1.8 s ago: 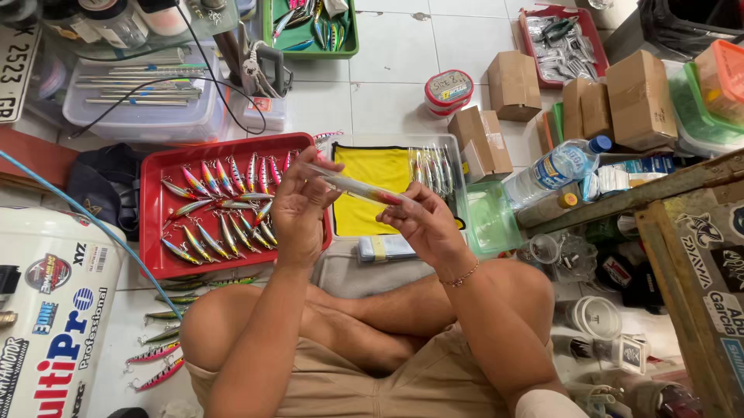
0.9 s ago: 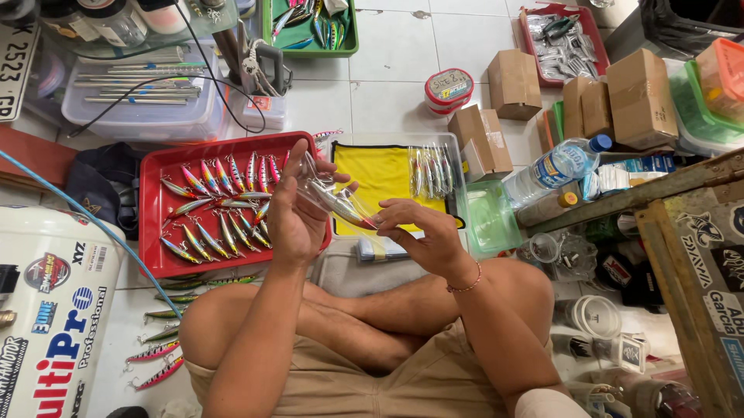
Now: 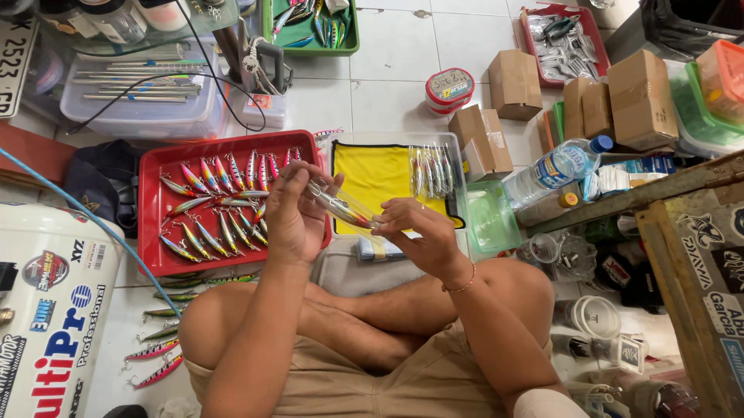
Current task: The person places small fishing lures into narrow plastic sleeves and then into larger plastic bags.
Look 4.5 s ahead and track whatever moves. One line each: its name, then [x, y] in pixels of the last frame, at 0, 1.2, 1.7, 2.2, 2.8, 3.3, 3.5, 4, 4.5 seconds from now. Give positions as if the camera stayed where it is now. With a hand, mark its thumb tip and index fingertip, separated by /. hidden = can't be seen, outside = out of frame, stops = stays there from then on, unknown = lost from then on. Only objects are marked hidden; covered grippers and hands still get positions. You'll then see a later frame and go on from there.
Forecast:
red-headed silver fishing lure: [342, 208] [343, 205] [347, 208] [343, 212] [334, 212] [336, 214] [335, 213] [347, 190] [347, 185]
narrow clear plastic sleeve: [342, 206] [338, 200] [342, 204] [342, 207] [335, 210] [336, 210] [335, 210] [343, 185] [344, 179]
left hand: [300, 174]/[302, 163] [277, 174]/[313, 148] [308, 193]/[307, 149] [309, 203]/[308, 150] [280, 189]/[287, 147] [286, 190]/[297, 148] [287, 190]/[297, 146] [304, 180]/[324, 145] [349, 199]/[372, 184]

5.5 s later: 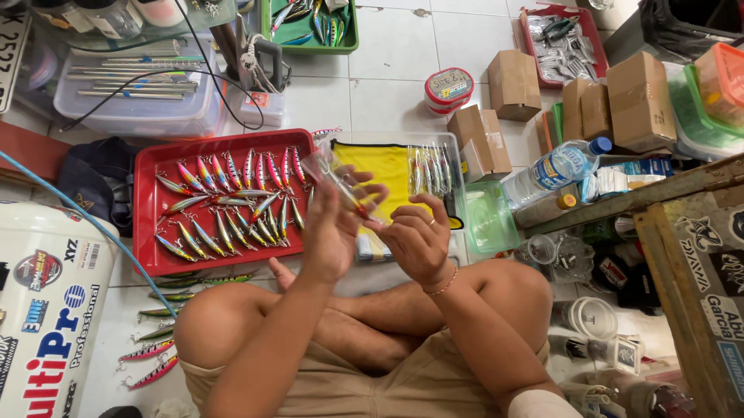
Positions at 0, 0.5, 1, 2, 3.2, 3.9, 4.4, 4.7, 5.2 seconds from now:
red-headed silver fishing lure: [345, 193] [336, 200] [337, 202] [345, 198] [397, 206] [401, 171] [415, 171] stops
narrow clear plastic sleeve: [342, 189] [337, 198] [340, 200] [354, 198] [397, 197] [401, 167] [415, 168] stops
banded stack of plastic sleeves: [373, 247] [373, 247] [373, 247] [373, 247] [373, 247] [373, 247] [397, 237] [402, 242] [397, 246]
left hand: [324, 184]/[349, 170] [308, 177]/[321, 170] [304, 173]/[314, 174] [307, 172]/[313, 170] [379, 198]/[393, 200] [391, 202]/[374, 192] [398, 257]/[392, 232] stops
right hand: [372, 221]/[380, 226] [366, 228]/[371, 233] [364, 228]/[369, 233] [390, 209]/[395, 197] [400, 174]/[391, 178] [406, 166]/[408, 160] [428, 174]/[437, 161] [425, 179]/[424, 170] [412, 250]/[409, 226]

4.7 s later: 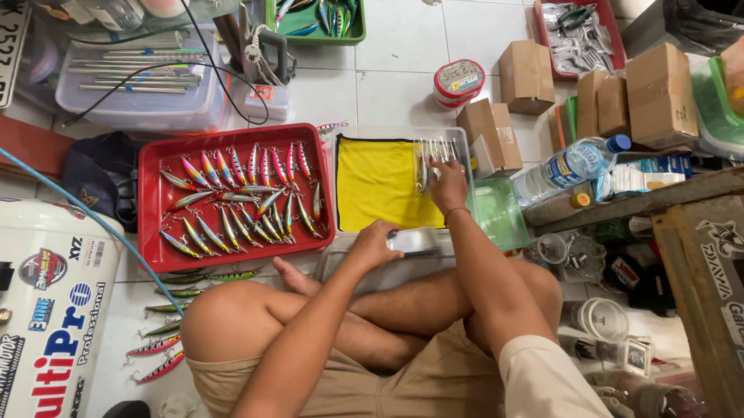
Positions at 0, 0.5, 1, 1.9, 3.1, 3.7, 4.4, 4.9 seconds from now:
narrow clear plastic sleeve: hidden hidden [407, 199] [399, 205] [404, 209] [404, 213] [408, 227] [423, 228]
left hand: [403, 257]/[398, 229] [401, 251]/[393, 226] [412, 231]/[394, 207] [389, 201]/[412, 186] [400, 214]/[424, 197] [400, 217]/[425, 209] [411, 229]/[419, 223] [426, 226]/[429, 224]
right hand: [432, 174]/[431, 165] [418, 247]/[415, 222] [430, 192]/[423, 179] [401, 195]/[402, 182] [415, 200]/[415, 193] [415, 209]/[416, 205] [410, 238]/[405, 241] [429, 230]/[427, 227]

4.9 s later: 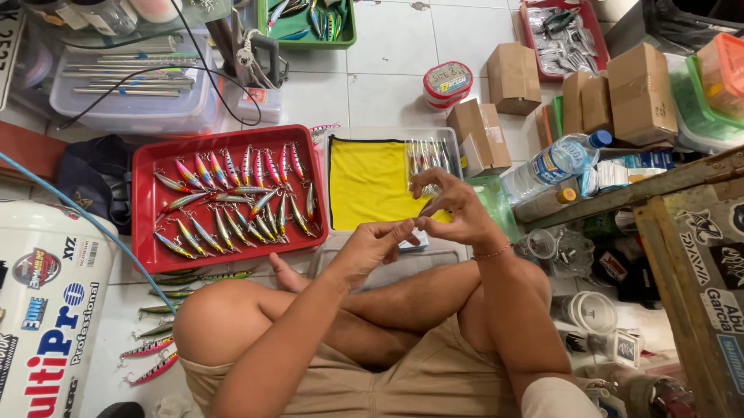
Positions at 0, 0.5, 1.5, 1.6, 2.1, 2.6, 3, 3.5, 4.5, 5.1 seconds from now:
red-headed silver fishing lure: [309, 201] [309, 201] [309, 201] [309, 201] [308, 189] [293, 192] [356, 173] [371, 191] [416, 157] [482, 140]
narrow clear plastic sleeve: [413, 223] [419, 189] [404, 188] [406, 188] [404, 193] [402, 197] [383, 215] [374, 214] [391, 184] [391, 197]
left hand: [415, 220]/[419, 220] [400, 208]/[398, 199] [314, 206]/[304, 208] [310, 209]/[301, 212] [308, 197]/[299, 196] [289, 198]/[283, 199] [349, 182]/[340, 164] [373, 194]/[366, 170] [376, 191]/[381, 185] [378, 205]/[393, 203]
right hand: [417, 224]/[416, 222] [416, 198]/[443, 162] [423, 175]/[427, 169] [424, 175]/[429, 171] [418, 178]/[424, 171] [417, 181]/[422, 175] [378, 220]/[383, 202] [368, 224]/[374, 206] [402, 182]/[404, 166] [475, 159]/[527, 130]

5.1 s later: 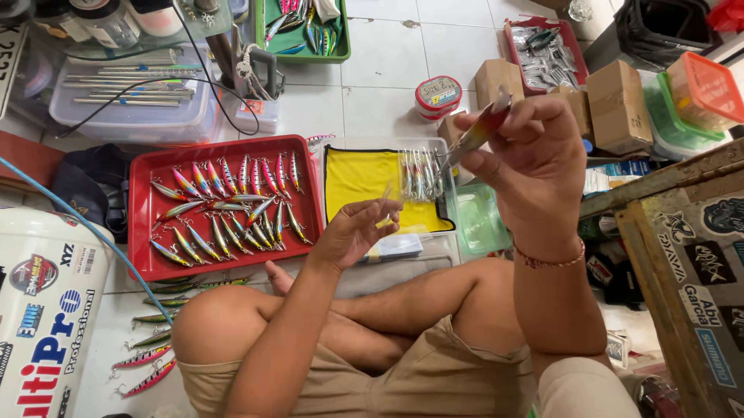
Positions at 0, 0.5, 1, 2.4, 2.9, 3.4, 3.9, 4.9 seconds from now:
red-headed silver fishing lure: [474, 135] [446, 160] [442, 165] [440, 166] [433, 164] [434, 159] [435, 160] [423, 166]
narrow clear plastic sleeve: [387, 200] [407, 200] [410, 199] [406, 191] [403, 188] [399, 184] [408, 183] [409, 180]
left hand: [375, 208]/[389, 206] [382, 215]/[393, 215] [384, 216]/[396, 216] [378, 204]/[401, 200] [375, 200]/[399, 197] [375, 195]/[400, 196] [379, 196]/[397, 189] [371, 196]/[388, 184]
right hand: [467, 158]/[513, 132] [442, 184]/[468, 136] [439, 187]/[465, 142] [435, 181]/[453, 144] [427, 177]/[444, 140] [430, 170]/[444, 132] [428, 158]/[441, 127] [424, 166]/[427, 151]

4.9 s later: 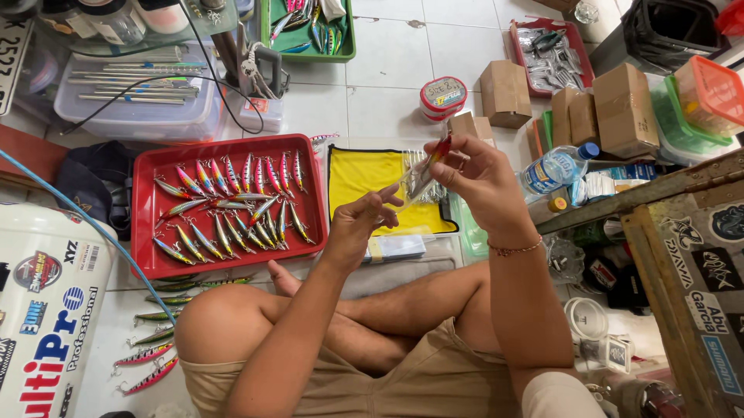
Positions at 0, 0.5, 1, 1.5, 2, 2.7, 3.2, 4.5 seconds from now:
red-headed silver fishing lure: [430, 168] [427, 182] [394, 187] [387, 195] [384, 193] [350, 213] [356, 210] [347, 208]
narrow clear plastic sleeve: [416, 182] [421, 188] [362, 182] [350, 186] [347, 181] [325, 199] stops
left hand: [377, 198]/[394, 186] [382, 199]/[398, 194] [345, 190]/[316, 147] [311, 179]/[299, 152] [299, 178]/[293, 148] [275, 170]/[278, 154] [282, 170]/[281, 149] [277, 175]/[278, 144]
right hand: [431, 169]/[435, 154] [439, 165]/[438, 158] [422, 182]/[426, 179] [414, 191]/[416, 185] [411, 194]/[413, 187] [386, 228]/[387, 216] [389, 227]/[394, 216] [385, 224]/[390, 225]

